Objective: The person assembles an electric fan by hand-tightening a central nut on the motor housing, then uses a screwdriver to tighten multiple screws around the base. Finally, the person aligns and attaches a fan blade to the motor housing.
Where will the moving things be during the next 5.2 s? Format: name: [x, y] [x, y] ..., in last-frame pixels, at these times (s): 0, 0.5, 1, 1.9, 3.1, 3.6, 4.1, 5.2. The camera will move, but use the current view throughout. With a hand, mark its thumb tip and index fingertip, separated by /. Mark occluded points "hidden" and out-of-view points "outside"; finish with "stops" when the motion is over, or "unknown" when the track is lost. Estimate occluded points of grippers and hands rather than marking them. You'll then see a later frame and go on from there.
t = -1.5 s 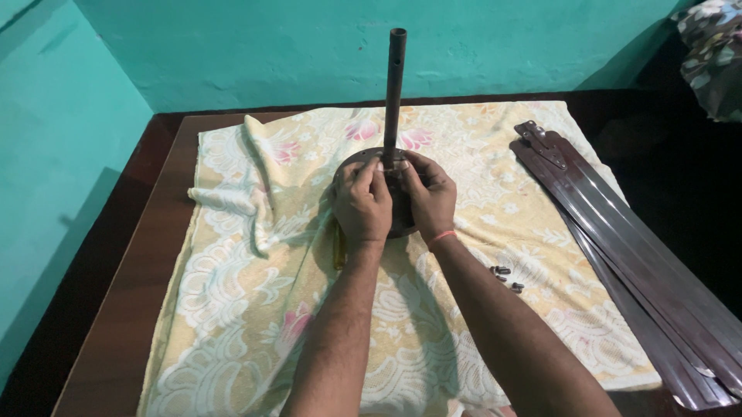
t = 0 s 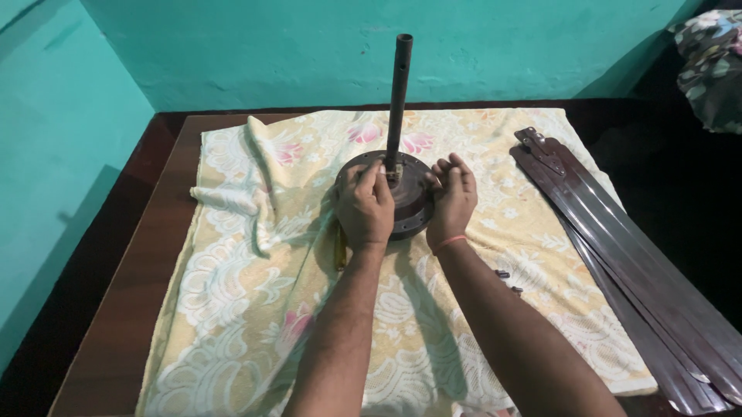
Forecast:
right hand: [455, 169]/[452, 156] [444, 176]/[437, 159] [422, 179]/[417, 156] [408, 169]/[406, 159] [402, 166]/[406, 161] stops

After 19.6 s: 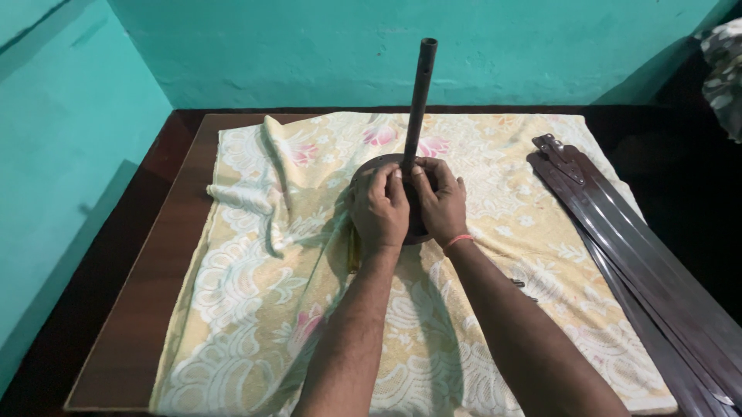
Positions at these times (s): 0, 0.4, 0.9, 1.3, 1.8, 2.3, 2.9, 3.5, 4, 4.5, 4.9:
yellow-handled screwdriver: [354, 250] [354, 250] [356, 252] [357, 254] [350, 245] [349, 197] [352, 201] [346, 198] [353, 199] [354, 191] [354, 189]
left hand: [397, 170]/[395, 167] [398, 174]/[395, 170] [370, 192]/[372, 172] [355, 235]/[339, 211] [358, 244]/[344, 232] [361, 200]/[344, 197] [363, 203]/[356, 213] [356, 201]/[349, 205] [361, 205]/[350, 206] [358, 196]/[348, 196] [360, 195]/[348, 195]
right hand: [416, 173]/[416, 169] [461, 187]/[460, 173] [468, 206]/[458, 201] [463, 202]/[455, 200] [455, 208]/[451, 199] [455, 206]/[447, 202] [446, 218]/[448, 237] [451, 217]/[454, 235] [457, 207]/[455, 220] [456, 216]/[455, 231] [458, 209]/[456, 222]

